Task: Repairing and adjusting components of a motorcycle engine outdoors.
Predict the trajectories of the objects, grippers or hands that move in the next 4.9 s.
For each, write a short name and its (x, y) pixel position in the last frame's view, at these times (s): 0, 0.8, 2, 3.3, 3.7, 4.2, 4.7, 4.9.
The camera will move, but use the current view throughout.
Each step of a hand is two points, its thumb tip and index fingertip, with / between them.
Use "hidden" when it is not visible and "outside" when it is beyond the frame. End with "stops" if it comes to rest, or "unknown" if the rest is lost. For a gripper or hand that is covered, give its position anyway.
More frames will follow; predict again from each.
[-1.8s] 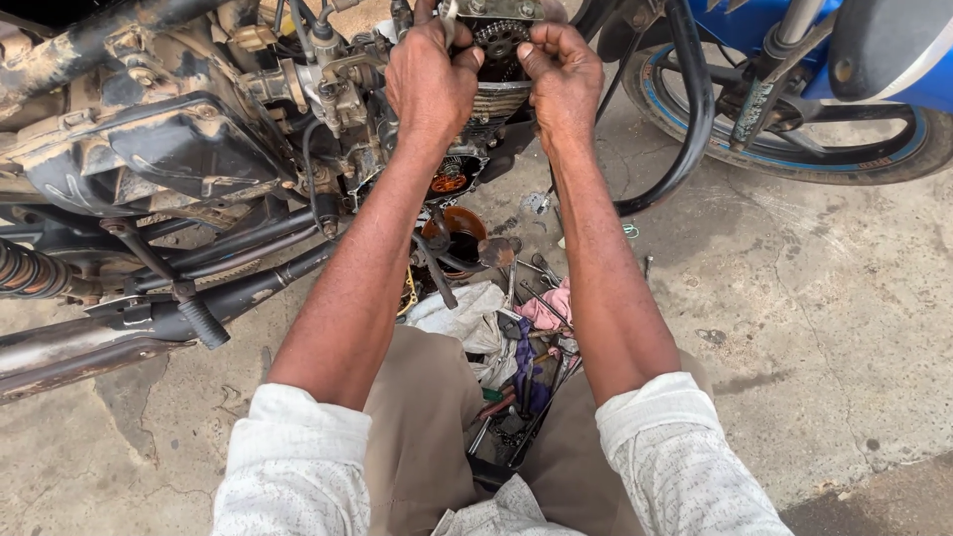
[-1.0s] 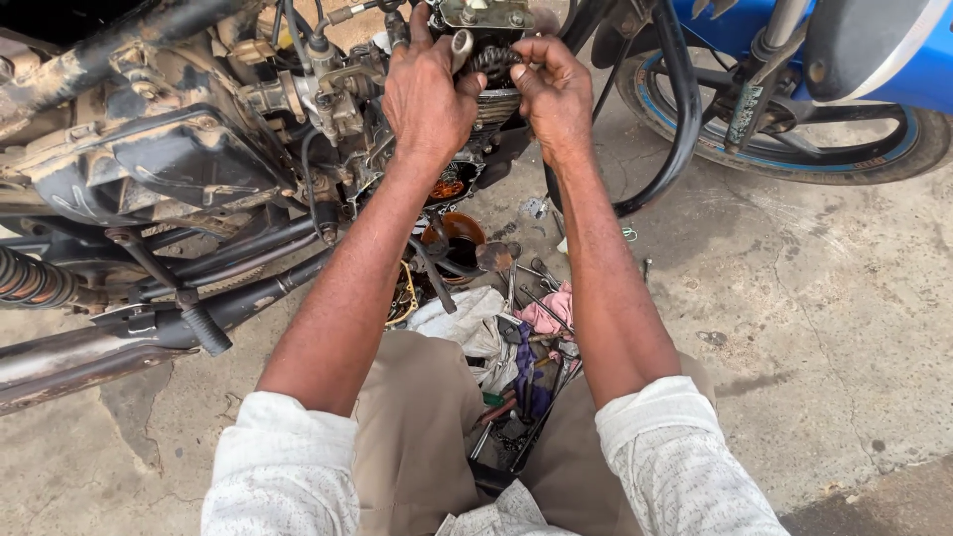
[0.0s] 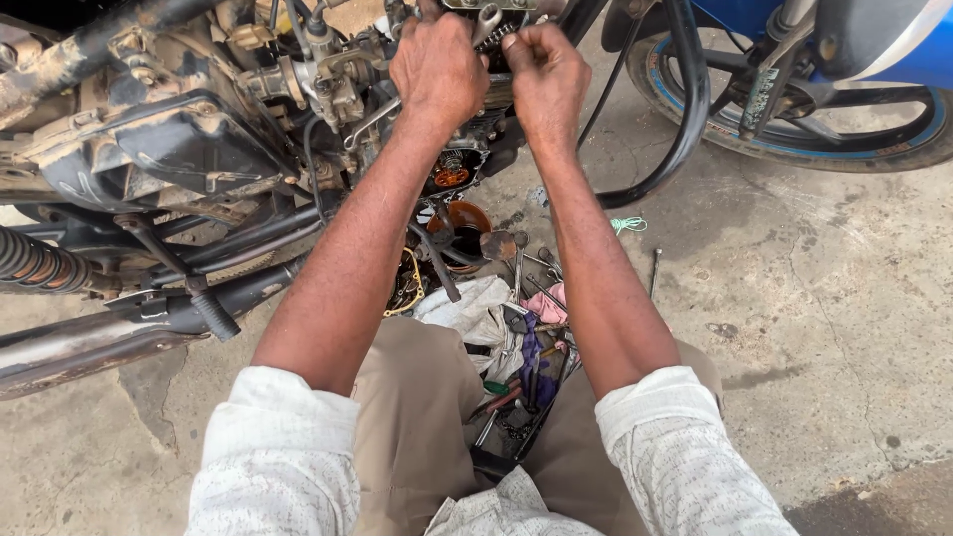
toothed cam sprocket: (499, 39) (489, 31) (547, 63) (547, 111) (554, 108) (564, 105) (528, 98) (528, 103)
silver ring spanner: (417, 86) (405, 91) (386, 109) (408, 229) (454, 230) (448, 241) stops
timing chain: (500, 31) (486, 28) hidden hidden hidden hidden (511, 69) (507, 69)
left hand: (479, 69)/(466, 43) (487, 49)/(464, 31) (484, 35)/(464, 24) (435, 222)/(440, 217) (476, 239)/(482, 235) (469, 251)/(473, 247) (475, 250)/(479, 243) (475, 250)/(481, 244)
right hand: (508, 42)/(511, 50) (490, 58)/(496, 33) (563, 17)/(547, 35) (556, 69)/(563, 80) (561, 77)/(564, 92) (584, 56)/(576, 77) (534, 45)/(531, 67) (525, 44)/(515, 64)

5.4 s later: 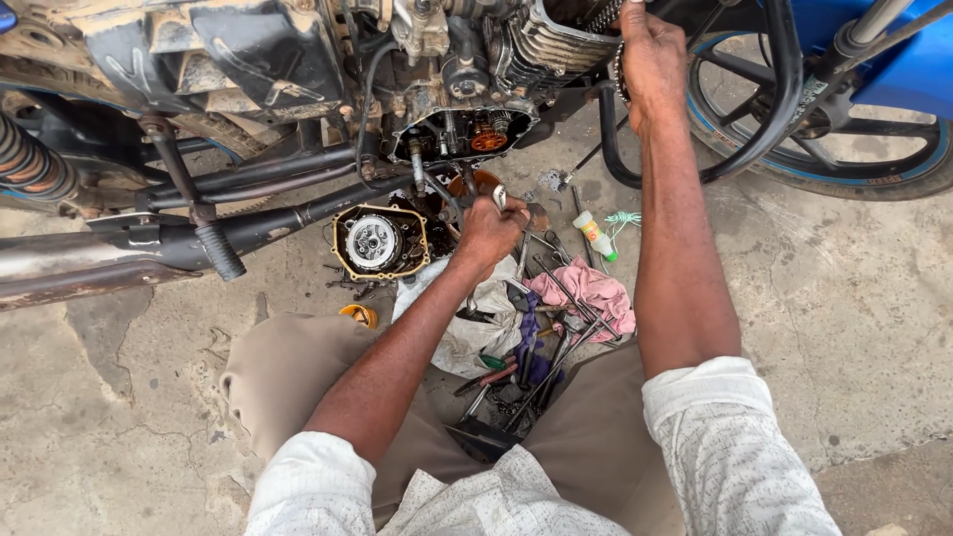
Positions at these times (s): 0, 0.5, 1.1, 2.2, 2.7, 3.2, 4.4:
toothed cam sprocket: (621, 71) (615, 71) (638, 74) (656, 69) (630, 79) (648, 95) (586, 274)
silver ring spanner: (497, 204) (494, 203) (488, 197) (483, 155) (539, 145) (651, 70) hidden
timing chain: (605, 18) (597, 27) (627, 22) hidden (621, 17) outside hidden
left hand: (524, 217)/(525, 210) (520, 214)/(523, 209) (517, 211)/(519, 206) (505, 162)/(497, 151) (556, 149)/(559, 127) (628, 102)/(644, 14) unknown
right hand: (634, 1)/(617, 16) (625, 8)/(609, 29) (660, 21)/(646, 45) (701, 14)/(691, 25) (639, 28)/(625, 49) (662, 33)/(640, 41) (573, 281)/(575, 280)

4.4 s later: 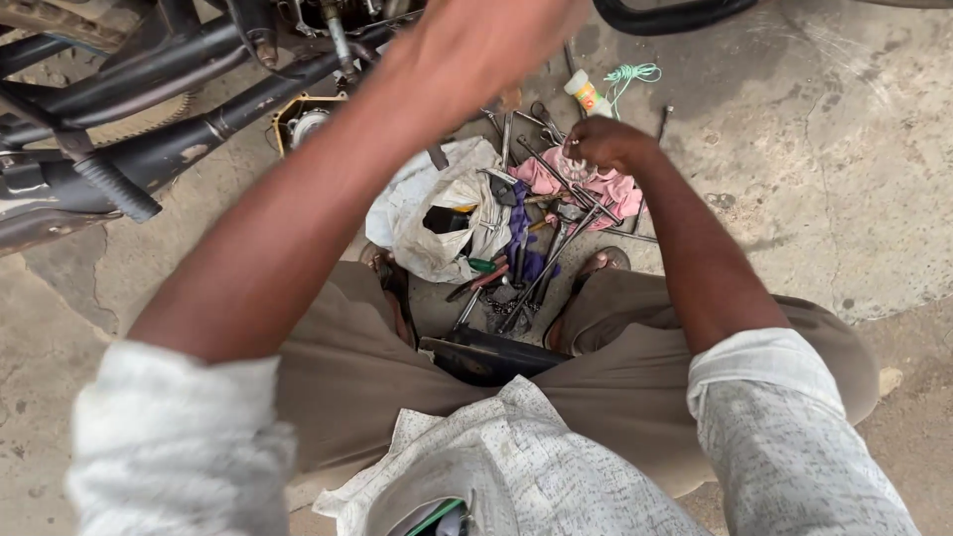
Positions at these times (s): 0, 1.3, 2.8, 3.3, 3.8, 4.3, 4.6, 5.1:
toothed cam sprocket: (578, 147) (419, 157) hidden hidden hidden hidden hidden hidden
silver ring spanner: hidden (404, 290) hidden (316, 175) (374, 208) (399, 196) (375, 199) (350, 252)
white tool bag: (442, 213) (442, 213) (421, 209) (429, 220) (435, 227) (449, 220) (440, 222) (437, 220)
right hand: (562, 158)/(566, 155) (428, 152)/(433, 147) (548, 230)/(551, 225) (566, 246)/(572, 244) (440, 303)/(426, 292) (499, 215)/(491, 208) (486, 232)/(482, 218) (466, 218)/(469, 211)

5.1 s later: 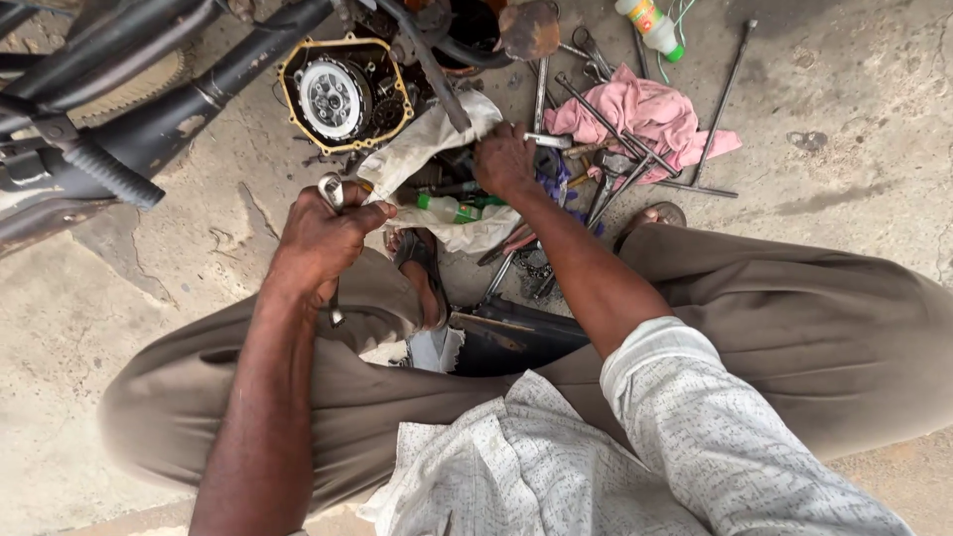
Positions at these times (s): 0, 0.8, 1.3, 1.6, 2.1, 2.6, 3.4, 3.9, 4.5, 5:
silver ring spanner: (332, 238) (379, 250) (307, 198) (394, 226) (427, 240) (531, 223) outside outside (409, 346) hidden
white tool bag: (442, 176) (448, 161) (426, 149) (458, 165) (460, 171) (452, 148) (377, 150) (377, 150) (377, 150) (443, 249)
pink cloth: (637, 124) (637, 124) (637, 124) (634, 106) (589, 163) (620, 68) (541, 140) (615, 115) stops
left hand: (388, 217)/(376, 228) (420, 207)/(418, 205) (287, 128)/(293, 126) (407, 159)/(403, 164) (446, 175)/(447, 175) (544, 257)/(536, 257) outside outside (427, 350)/(418, 346) (431, 301)/(421, 276)
right hand: (481, 162)/(486, 153) (475, 220)/(470, 202) (547, 158)/(560, 147) (624, 127)/(663, 85) (504, 214)/(521, 192) (632, 50)/(666, 35) (495, 94)/(499, 94) (526, 127)/(523, 107) (533, 162)/(520, 131) (473, 245)/(469, 213)

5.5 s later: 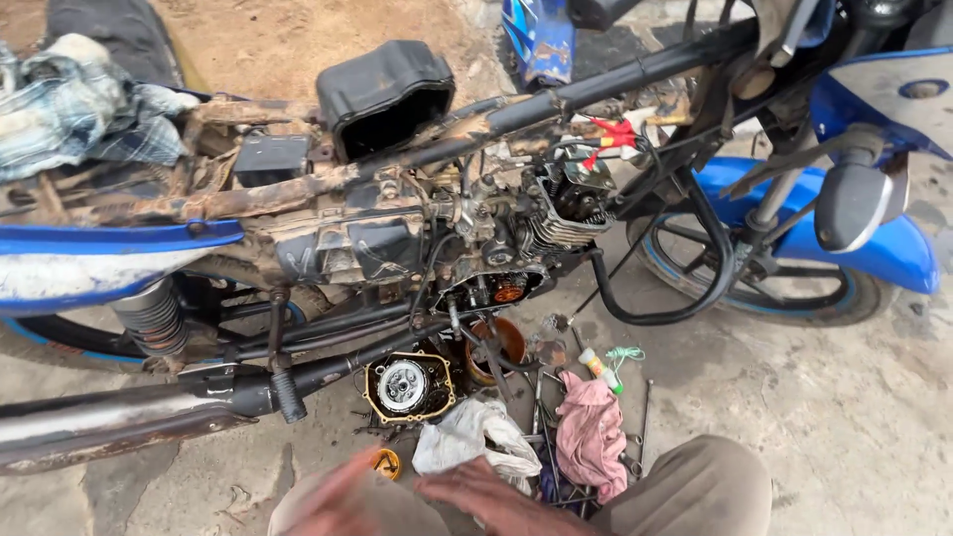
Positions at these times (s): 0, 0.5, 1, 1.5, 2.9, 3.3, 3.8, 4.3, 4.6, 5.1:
white tool bag: (476, 442) (475, 433) (463, 414) (494, 479) (475, 442) (470, 447) (464, 436) (471, 446) (484, 443) (479, 443)
blue and white plaid rag: (82, 107) (96, 144) (109, 177) (120, 206) (434, 496) (437, 504) (390, 431) (442, 490) (407, 448) (420, 449)
left hand: outside/(427, 490) (536, 475)/(532, 452) (509, 463)/(498, 451) (171, 219)/(136, 199) (437, 509)/(450, 479) (437, 514)/(441, 491) (380, 457)/(378, 426) (447, 496)/(459, 463) (416, 466)/(419, 431) (435, 474)/(437, 453)
right hand: (451, 533)/(430, 483) (570, 441)/(566, 453) (637, 466)/(631, 476) unknown

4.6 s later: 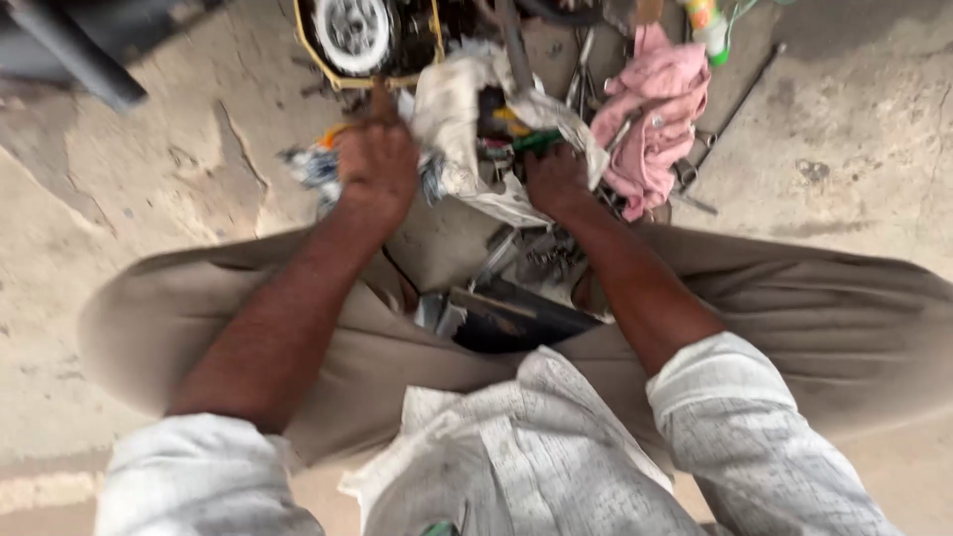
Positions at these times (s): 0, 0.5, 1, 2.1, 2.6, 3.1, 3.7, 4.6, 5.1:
white tool bag: (491, 137) (486, 133) (470, 164) (467, 137) (491, 171) (529, 212) (455, 220) (529, 179) (529, 179)
pink cloth: (651, 119) (651, 119) (651, 119) (645, 129) (706, 120) (784, 109) stops
blue and white plaid rag: (350, 167) (376, 162) (356, 213) (283, 155) (367, 230) (471, 320) (439, 331) (447, 315) (360, 245)
left hand: (388, 168)/(391, 117) (419, 173)/(424, 144) (392, 208)/(389, 192) (279, 131)/(275, 105) (353, 224)/(355, 201) (445, 335)/(469, 321) (411, 349)/(440, 304) (468, 330)/(475, 329) (379, 255)/(377, 237)
right hand: (526, 176)/(524, 152) (475, 211)/(465, 168) (477, 262)/(464, 236) (636, 164)/(661, 134) unknown

